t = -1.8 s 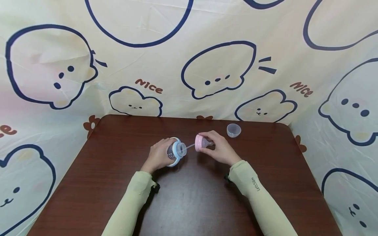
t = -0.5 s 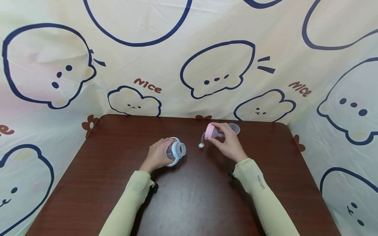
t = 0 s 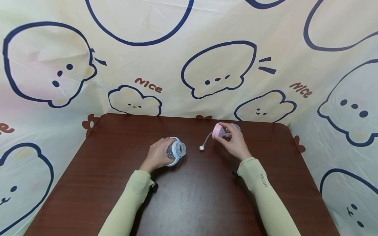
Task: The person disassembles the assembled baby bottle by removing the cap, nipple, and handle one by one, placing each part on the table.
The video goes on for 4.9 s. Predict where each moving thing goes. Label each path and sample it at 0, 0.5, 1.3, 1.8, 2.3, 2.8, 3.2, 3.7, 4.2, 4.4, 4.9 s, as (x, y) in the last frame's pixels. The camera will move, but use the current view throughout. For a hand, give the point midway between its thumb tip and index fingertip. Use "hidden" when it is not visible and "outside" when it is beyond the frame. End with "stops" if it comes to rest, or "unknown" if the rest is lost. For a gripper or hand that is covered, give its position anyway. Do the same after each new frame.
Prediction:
pink bottle nipple with straw: (218, 132) (226, 133) (235, 138) (240, 140) (242, 141) (243, 142) stops
right hand: (214, 131) (222, 132) (232, 137) (236, 139) (238, 140) (240, 141) (241, 142) stops

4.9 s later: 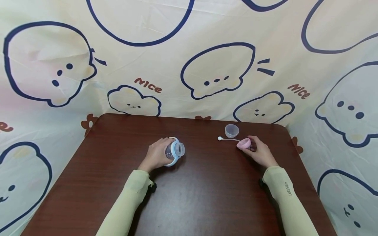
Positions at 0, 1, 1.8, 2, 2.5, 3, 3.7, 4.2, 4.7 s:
right hand: (242, 143) (238, 139) (202, 139) (191, 141) (176, 146) stops

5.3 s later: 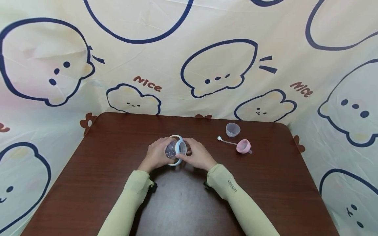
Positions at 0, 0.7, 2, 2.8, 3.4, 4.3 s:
light blue bottle handle ring: (179, 149) (181, 148) (187, 147) (197, 143) (205, 141) (213, 137)
right hand: (175, 147) (176, 148) (183, 146) (193, 143) (201, 140) (209, 134)

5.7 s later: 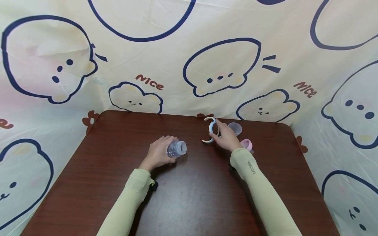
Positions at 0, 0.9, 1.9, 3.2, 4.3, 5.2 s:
right hand: (209, 126) (207, 125) (209, 126) (209, 126) (210, 126) (180, 139)

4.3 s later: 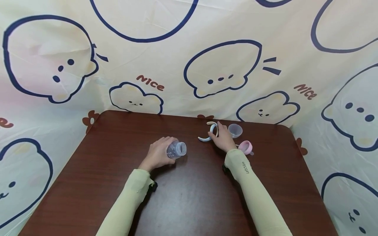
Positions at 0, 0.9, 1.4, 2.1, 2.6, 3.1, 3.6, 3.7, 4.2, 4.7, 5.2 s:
clear baby bottle body: (175, 150) (175, 150) (176, 150) (180, 147) (189, 145) (196, 145) (201, 145) stops
left hand: (173, 152) (173, 152) (173, 152) (179, 149) (187, 146) (195, 146) (199, 146) stops
right hand: (210, 127) (180, 140) (176, 149) (179, 146) (188, 142) (196, 140) (199, 139) stops

